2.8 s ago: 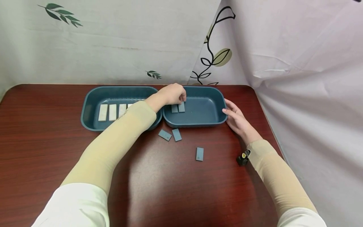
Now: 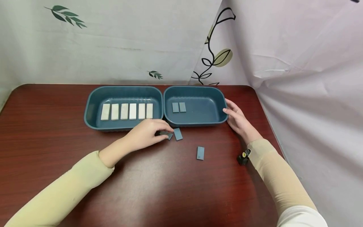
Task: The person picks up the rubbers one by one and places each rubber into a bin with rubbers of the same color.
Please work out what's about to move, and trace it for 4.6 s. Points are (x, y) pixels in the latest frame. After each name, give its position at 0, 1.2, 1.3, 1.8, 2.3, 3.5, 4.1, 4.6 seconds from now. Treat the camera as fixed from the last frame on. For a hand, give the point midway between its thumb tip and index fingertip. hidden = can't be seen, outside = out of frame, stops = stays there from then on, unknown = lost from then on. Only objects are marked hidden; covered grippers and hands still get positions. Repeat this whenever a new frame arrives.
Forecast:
blue-grey rubber: (168, 135) (168, 135) (168, 135) (167, 139) (167, 139) (166, 144) (172, 144) (181, 137)
left hand: (168, 135) (165, 137) (164, 137) (164, 139) (162, 139) (162, 146) (167, 145) (177, 137)

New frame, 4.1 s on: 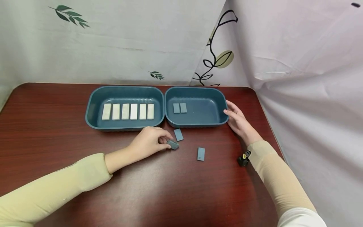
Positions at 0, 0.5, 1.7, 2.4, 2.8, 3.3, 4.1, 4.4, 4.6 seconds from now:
blue-grey rubber: (173, 144) (182, 137) (192, 109) (192, 108) (190, 104) (189, 103) (191, 108) stops
left hand: (168, 145) (178, 137) (189, 104) (191, 102) (189, 99) (188, 97) (190, 102) stops

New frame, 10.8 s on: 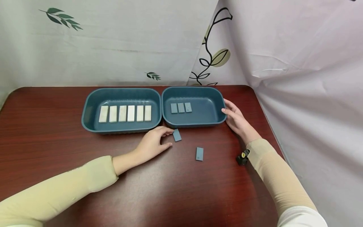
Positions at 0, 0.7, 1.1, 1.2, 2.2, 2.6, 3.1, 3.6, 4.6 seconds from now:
blue-grey rubber: (176, 135) (177, 136) (177, 136) (177, 136) (177, 139) (177, 140) (177, 142) (179, 144) (188, 133)
left hand: (169, 138) (171, 136) (172, 135) (173, 136) (173, 138) (172, 138) (171, 140) (173, 143) (187, 129)

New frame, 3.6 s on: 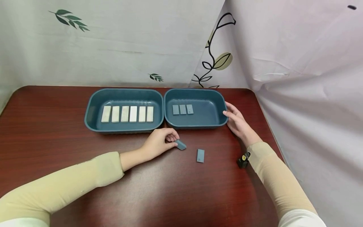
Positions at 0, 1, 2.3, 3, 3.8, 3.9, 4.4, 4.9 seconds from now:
blue-grey rubber: (180, 145) (190, 134) (199, 108) (196, 103) (196, 107) stops
left hand: (175, 144) (189, 130) (199, 102) (196, 98) (195, 101) stops

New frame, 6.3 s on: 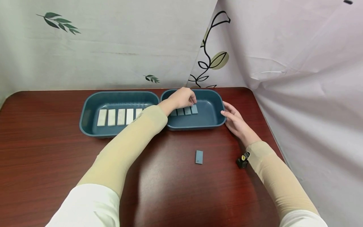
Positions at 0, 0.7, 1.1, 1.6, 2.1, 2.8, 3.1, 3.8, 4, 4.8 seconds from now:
left hand: (192, 104) (192, 102) (198, 101) (206, 108) (206, 120) (207, 141) (206, 149) (200, 154) (200, 153) (201, 159)

